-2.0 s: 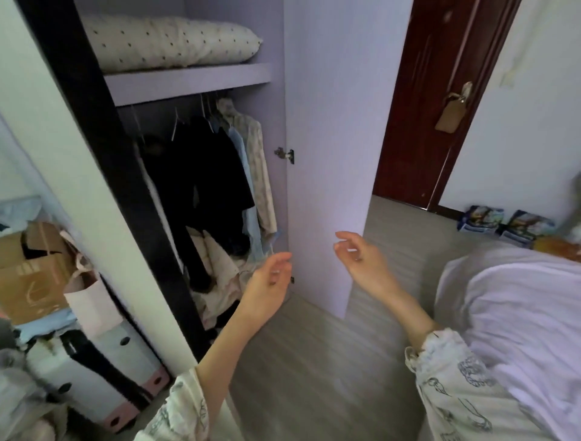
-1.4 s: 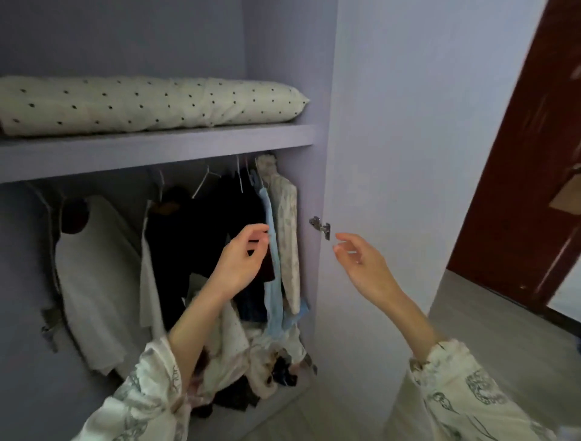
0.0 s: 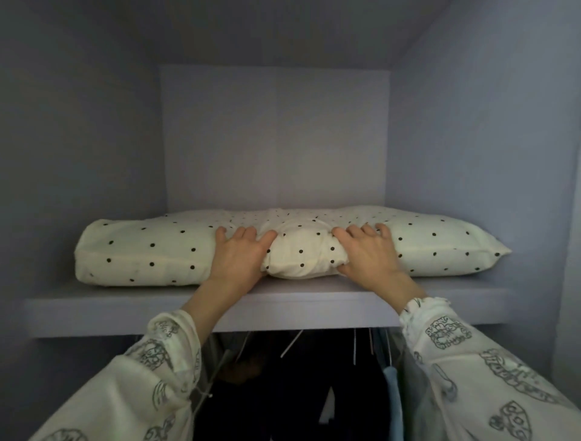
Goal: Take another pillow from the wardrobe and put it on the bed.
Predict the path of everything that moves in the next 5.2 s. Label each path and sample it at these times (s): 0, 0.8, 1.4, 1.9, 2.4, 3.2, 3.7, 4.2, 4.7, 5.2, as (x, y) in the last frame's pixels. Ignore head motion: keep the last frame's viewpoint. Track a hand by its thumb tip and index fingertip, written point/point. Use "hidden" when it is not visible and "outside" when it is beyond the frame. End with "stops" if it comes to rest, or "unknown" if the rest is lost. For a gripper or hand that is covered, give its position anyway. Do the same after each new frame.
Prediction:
white polka-dot pillow: (290, 244) (288, 297) (279, 288) (276, 271) (268, 317) (305, 318) (311, 362) (303, 366) (291, 360) outside
left hand: (266, 261)/(272, 230) (294, 432)/(281, 311) (245, 314)/(252, 267) (271, 200)/(256, 149) (242, 250)/(213, 201) (267, 315)/(232, 247) (264, 292)/(222, 234) (240, 285)/(207, 233) (234, 285)/(173, 238) (250, 425)/(186, 329)
right hand: (333, 264)/(332, 229) (368, 399)/(378, 312) (293, 275)/(303, 227) (291, 303)/(300, 253) (297, 325)/(288, 272) (333, 314)/(292, 291) (373, 339)/(416, 282) (385, 308)/(457, 279) (388, 306)/(439, 288) outside/(544, 435)

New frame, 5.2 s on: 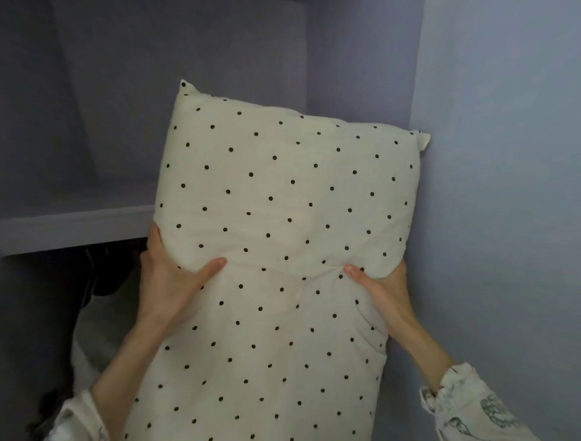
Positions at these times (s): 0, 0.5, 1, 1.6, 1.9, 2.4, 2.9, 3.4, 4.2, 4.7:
white polka-dot pillow: (272, 291) (375, 431) outside hidden hidden hidden outside outside hidden hidden
left hand: (225, 260)/(163, 219) (281, 380)/(192, 303) outside/(294, 341) unknown
right hand: (339, 268)/(380, 243) (500, 398)/(534, 331) outside unknown

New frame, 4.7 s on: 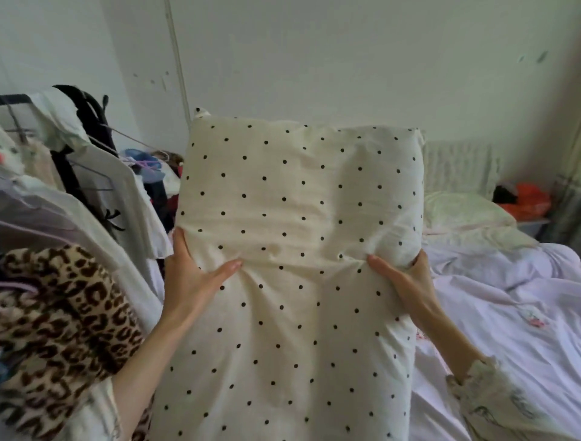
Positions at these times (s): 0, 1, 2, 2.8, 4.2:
white polka-dot pillow: (295, 291) (282, 180) (335, 157) (362, 188) (355, 209)
left hand: (244, 260)/(197, 219) (264, 165)/(248, 146) (327, 141)/(319, 128) (363, 175)/(363, 169) (351, 199)/(349, 195)
right hand: (368, 256)/(401, 238) (314, 172)/(339, 174) (359, 153)/(378, 161) (380, 187)/(392, 198) (358, 216)/(364, 228)

